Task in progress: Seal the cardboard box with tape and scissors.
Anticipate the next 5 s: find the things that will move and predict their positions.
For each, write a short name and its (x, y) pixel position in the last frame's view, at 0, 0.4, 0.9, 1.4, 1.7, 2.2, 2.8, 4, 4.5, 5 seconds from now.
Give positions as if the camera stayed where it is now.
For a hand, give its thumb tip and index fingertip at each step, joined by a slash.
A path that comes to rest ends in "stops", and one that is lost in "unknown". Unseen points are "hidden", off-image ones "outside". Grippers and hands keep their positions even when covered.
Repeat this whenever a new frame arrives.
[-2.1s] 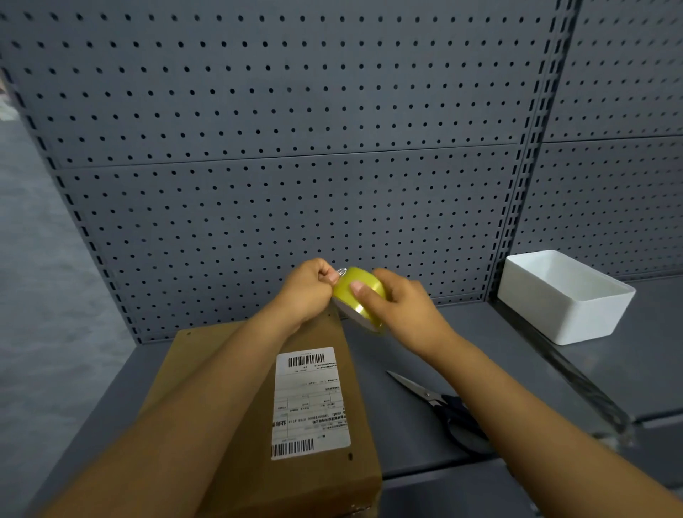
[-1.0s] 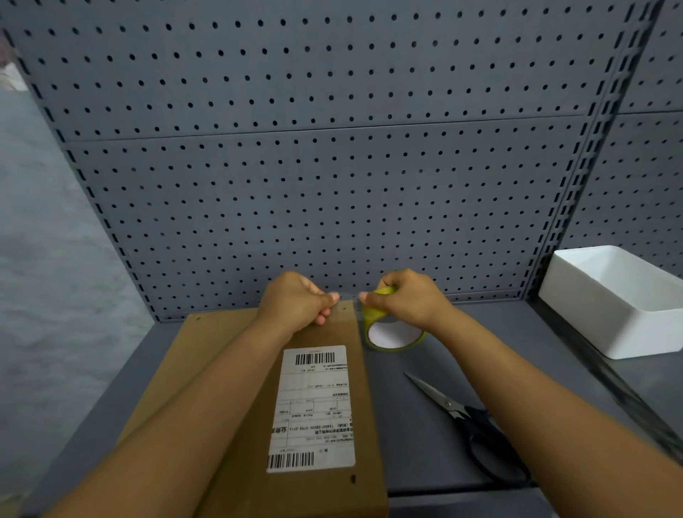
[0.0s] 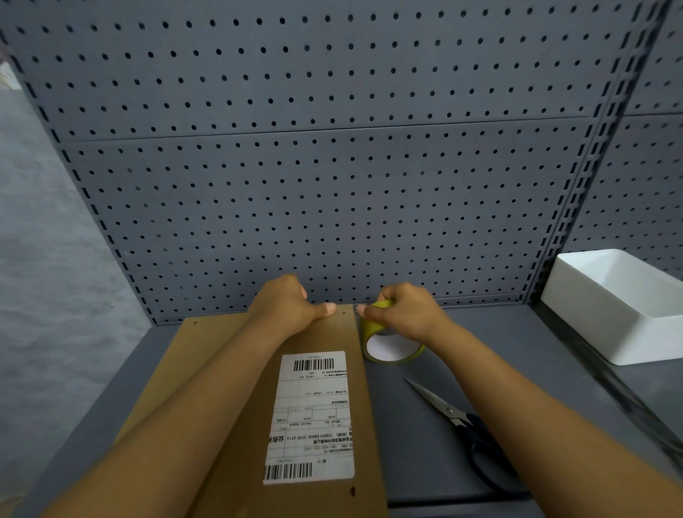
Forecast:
yellow tape roll: (392, 334) (390, 334) (388, 332) (406, 331) stops
dark-handled scissors: (472, 429) (472, 429) (472, 429) (472, 429) (472, 429) (472, 429) (475, 433) (387, 398) (370, 370) (373, 378)
left hand: (333, 302)/(304, 297) (349, 328)/(357, 298) (348, 312)/(355, 291) (347, 309)/(356, 300) (347, 308)/(356, 299) (389, 305)/(390, 306) (401, 309)/(389, 321) (403, 309)/(397, 312) (404, 309)/(396, 315) (400, 311)/(398, 309)
right hand: (358, 306)/(383, 317) (358, 306)/(383, 318) (384, 285)/(405, 315) (393, 295)/(427, 309) (388, 299)/(419, 308) (392, 280)/(410, 294) (496, 446)/(487, 413) (395, 370)/(381, 406) (377, 343)/(371, 384) (371, 354)/(374, 384)

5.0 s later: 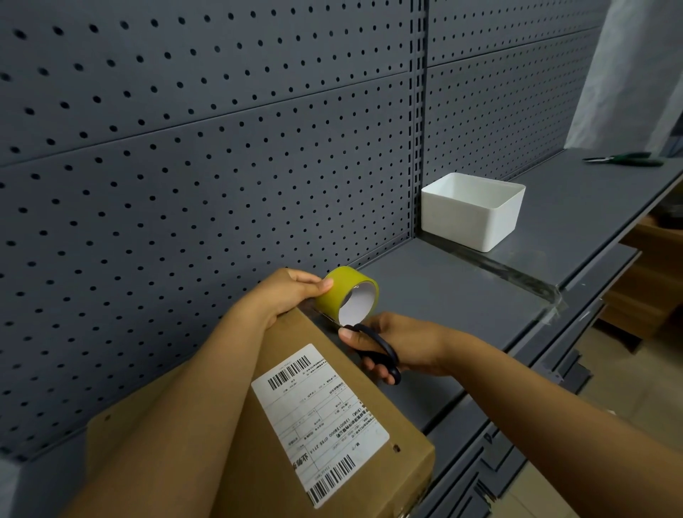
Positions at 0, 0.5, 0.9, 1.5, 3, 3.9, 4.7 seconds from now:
yellow tape roll: (348, 297) (348, 299) (346, 299) (366, 282) (384, 283) stops
dark-handled scissors: (361, 344) (411, 355) (426, 358) stops
left hand: (336, 283)/(329, 284) (334, 281)/(331, 282) (338, 282)/(336, 282) (287, 242)/(302, 251) (290, 316)/(283, 289) (265, 332)/(244, 295) (305, 327)/(288, 292)
right hand: (338, 330)/(352, 355) (418, 360)/(400, 340) (364, 286)/(368, 278) (360, 284)/(365, 268) (287, 315)/(282, 301) (281, 334)/(264, 304) (293, 310)/(281, 299)

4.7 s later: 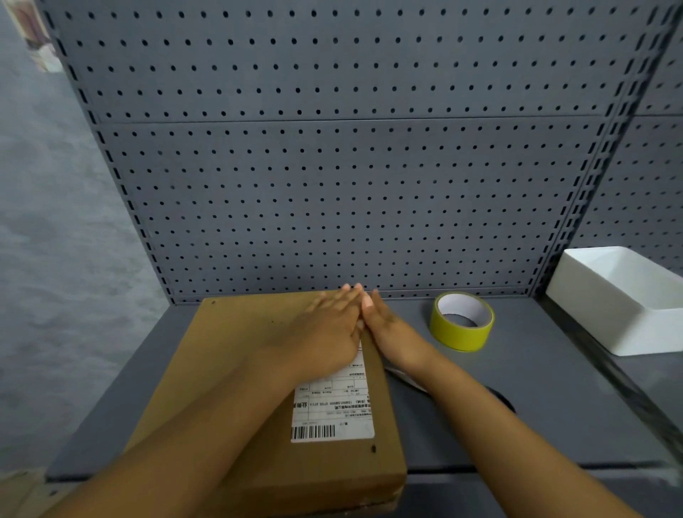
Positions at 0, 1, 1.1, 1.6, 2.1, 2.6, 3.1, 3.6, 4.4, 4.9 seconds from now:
brown cardboard box with shipping label: (273, 397) (275, 404) (274, 402) (270, 407) (279, 420) (293, 417) (292, 405) (286, 395) stops
yellow tape roll: (461, 321) (461, 321) (461, 321) (461, 321) (461, 321) (461, 321) (461, 321) (460, 322) (408, 290) (394, 292)
left hand: (363, 316)/(366, 282) (348, 308)/(333, 269) (339, 307)/(316, 280) (308, 289)/(272, 293) (257, 298)/(216, 298) (278, 311)/(241, 281) (339, 304)/(336, 290) (337, 296)/(342, 299) (383, 264)/(394, 270) (373, 269)/(373, 270)
right hand: (361, 298)/(360, 286) (361, 303)/(354, 315) (360, 305)/(357, 324) (361, 377)/(358, 351) (369, 330)/(377, 319) (345, 317)/(347, 300) (345, 311)/(354, 304) (451, 343)/(447, 316) (397, 309)/(405, 289) (383, 313)/(390, 296)

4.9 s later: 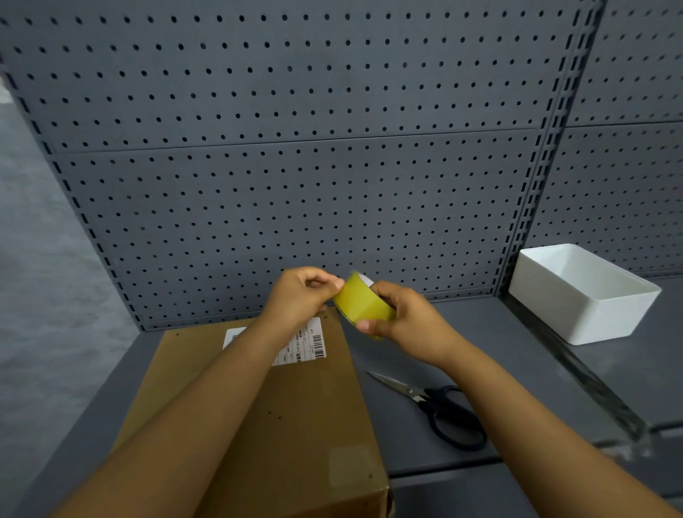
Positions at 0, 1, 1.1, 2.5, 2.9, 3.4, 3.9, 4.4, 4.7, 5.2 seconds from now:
yellow tape roll: (363, 302) (388, 310) (374, 297) (373, 280) (384, 306) (380, 325) (376, 327) (376, 330) stops
left hand: (341, 281)/(342, 282) (316, 252)/(323, 258) (319, 250)/(326, 259) (338, 243)/(336, 253) (332, 280)/(324, 287) (325, 300)/(314, 309) (317, 302)/(310, 312) (301, 304)/(295, 301) (337, 330)/(344, 302) (339, 332)/(345, 306)
right hand: (353, 323)/(358, 306) (379, 323)/(385, 314) (366, 315)/(372, 306) (367, 258)/(379, 274) (346, 279)/(384, 287) (339, 303)/(366, 307) (337, 307)/(365, 307) stops

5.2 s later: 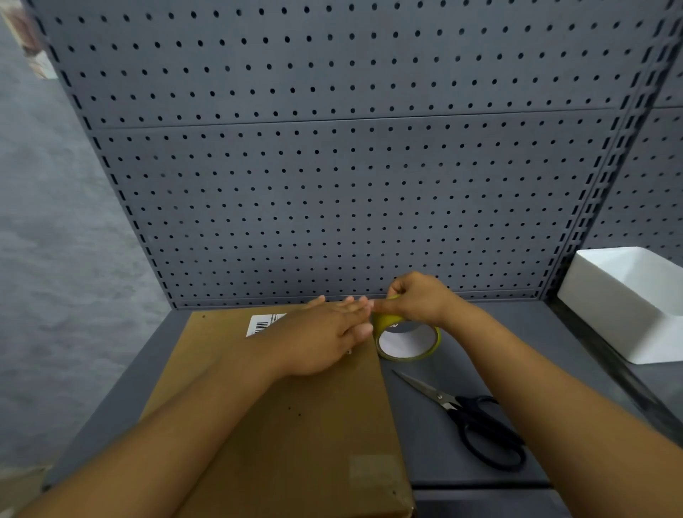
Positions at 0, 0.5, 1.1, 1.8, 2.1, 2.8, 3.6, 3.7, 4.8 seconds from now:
yellow tape roll: (407, 331) (405, 326) (428, 326) stops
dark-handled scissors: (462, 412) (462, 412) (462, 412) (462, 412) (469, 414) (431, 406) (396, 373) (392, 367) (441, 410)
left hand: (366, 328)/(374, 301) (359, 291)/(354, 299) (361, 295)/(355, 304) (428, 295)/(423, 306) (424, 293)/(419, 306) (424, 292)/(417, 294) (426, 296)/(421, 296) stops
right hand: (365, 303)/(392, 307) (408, 283)/(412, 314) (406, 290)/(447, 300) (461, 320)/(469, 340) (485, 424)/(479, 396) (421, 416)/(428, 411) (402, 367)/(407, 395) (398, 361)/(403, 387) (460, 430)/(458, 394)

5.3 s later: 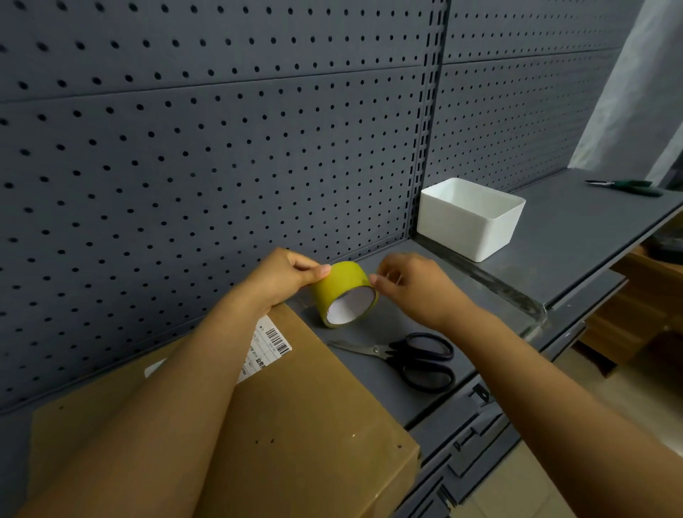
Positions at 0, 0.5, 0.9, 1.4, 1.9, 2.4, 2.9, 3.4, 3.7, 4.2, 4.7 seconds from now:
left hand: (331, 269)/(330, 267) (288, 221)/(314, 237) (262, 269)/(263, 293) (282, 318)/(273, 286) (280, 319)/(273, 285) (265, 322)/(253, 285) (270, 322)/(268, 288) (262, 301)/(265, 272) (269, 295)/(274, 265) (256, 294)/(240, 262) (275, 292)/(276, 264)
right hand: (372, 278)/(380, 280) (344, 282)/(349, 274) (336, 276)/(332, 269) (271, 308)/(263, 297) (272, 312)/(257, 307) (264, 325)/(261, 287) (269, 317)/(271, 288) (264, 295)/(260, 283) (272, 287)/(271, 272) (266, 299)/(260, 270) (270, 290)/(272, 265)

